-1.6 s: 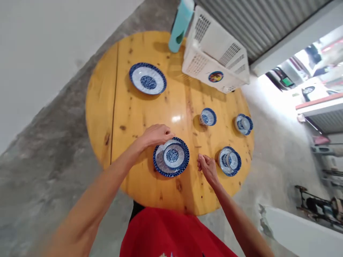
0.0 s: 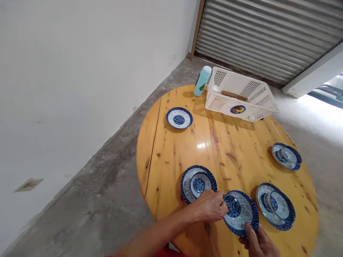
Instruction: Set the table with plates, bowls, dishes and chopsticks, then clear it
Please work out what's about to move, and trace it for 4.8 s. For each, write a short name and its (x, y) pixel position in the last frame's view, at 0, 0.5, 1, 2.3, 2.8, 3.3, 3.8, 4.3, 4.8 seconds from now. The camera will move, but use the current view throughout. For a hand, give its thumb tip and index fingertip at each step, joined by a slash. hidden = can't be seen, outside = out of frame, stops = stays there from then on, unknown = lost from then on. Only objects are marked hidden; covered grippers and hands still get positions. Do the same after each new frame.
blue and white patterned bowl: (240, 213) (206, 250) outside (141, 146) (168, 121) (181, 115) stops
left hand: (225, 204)/(223, 205) (190, 251)/(193, 256) outside (133, 140)/(130, 145) (160, 115)/(158, 117) (175, 107)/(174, 111) (176, 109)/(174, 112) (179, 106)/(175, 110) (178, 109)/(181, 112)
right hand: (245, 223)/(245, 234) (217, 256)/outside unknown

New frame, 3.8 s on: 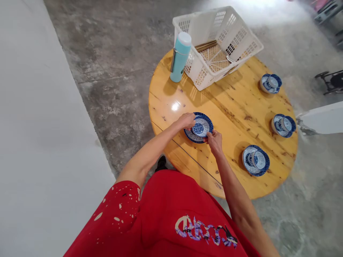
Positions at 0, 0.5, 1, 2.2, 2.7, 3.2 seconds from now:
left hand: (194, 123)/(192, 127) (195, 118)/(192, 124) (194, 121)/(194, 119) (166, 121)/(166, 128) (175, 143)/(173, 148) (176, 144)/(174, 149)
right hand: (207, 134)/(206, 134) (209, 132)/(207, 134) (209, 132)/(208, 134) (225, 161)/(221, 162) (215, 175)/(210, 176) (216, 175)/(211, 178)

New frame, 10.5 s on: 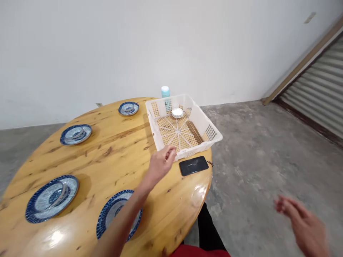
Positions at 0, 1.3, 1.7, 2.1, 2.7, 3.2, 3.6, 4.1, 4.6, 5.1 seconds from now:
stack of small white dishes: (177, 114) (178, 112) (176, 110) (169, 115) (169, 207) (168, 240) (166, 251) outside outside outside
left hand: (174, 152)/(177, 152) (175, 114)/(176, 115) (174, 110)/(174, 113) (166, 115)/(165, 122) (168, 207)/(169, 205) (165, 241)/(167, 234) (165, 256)/(165, 247) outside outside outside
right hand: (282, 186)/(275, 184) (179, 113)/(179, 114) (179, 110)/(178, 110) (172, 114)/(172, 117) (178, 194)/(174, 190) (177, 221)/(172, 213) (172, 229)/(167, 222) outside outside outside

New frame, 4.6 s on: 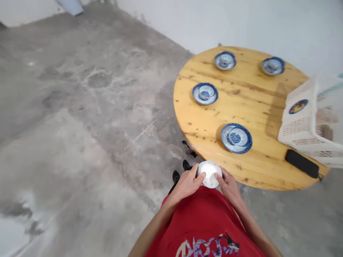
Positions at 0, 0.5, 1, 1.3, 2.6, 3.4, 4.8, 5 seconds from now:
stack of small white dishes: (210, 175) (201, 141) (216, 118) (228, 107) (243, 99) (248, 95) stops
small white dish: hidden hidden hidden hidden hidden (251, 93) (256, 152) (256, 152)
left hand: (205, 173)/(203, 170) (202, 132)/(200, 133) (221, 105)/(218, 110) (233, 93)/(228, 97) (245, 88)/(243, 91) (250, 82)/(248, 84) (210, 81)/(207, 84) (208, 83)/(206, 85)
right hand: (215, 173)/(211, 167) (211, 138)/(208, 136) (226, 116)/(224, 115) (236, 104)/(234, 104) (251, 97)/(249, 99) (257, 96)/(253, 97) (263, 159)/(259, 158) (263, 159)/(259, 158)

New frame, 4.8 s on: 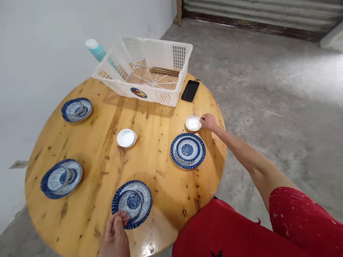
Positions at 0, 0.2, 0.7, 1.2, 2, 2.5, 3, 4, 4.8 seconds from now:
small white dish: (125, 137) (125, 137) (125, 137) (125, 137) (125, 137) (128, 139) (126, 144) (166, 184) (164, 185)
left hand: (120, 215)/(121, 212) (123, 216)/(124, 213) (125, 218)/(126, 214) (127, 216)/(129, 212) (115, 162)/(118, 161) (122, 150)/(124, 147) (117, 160)/(117, 154) unknown
right hand: (202, 121)/(200, 122) (202, 121)/(200, 122) (202, 120)/(200, 121) (204, 121)/(202, 121) (139, 133)/(140, 135) (134, 134)/(137, 134) (134, 138)/(138, 139) (171, 181)/(174, 181) (171, 180)/(173, 183)

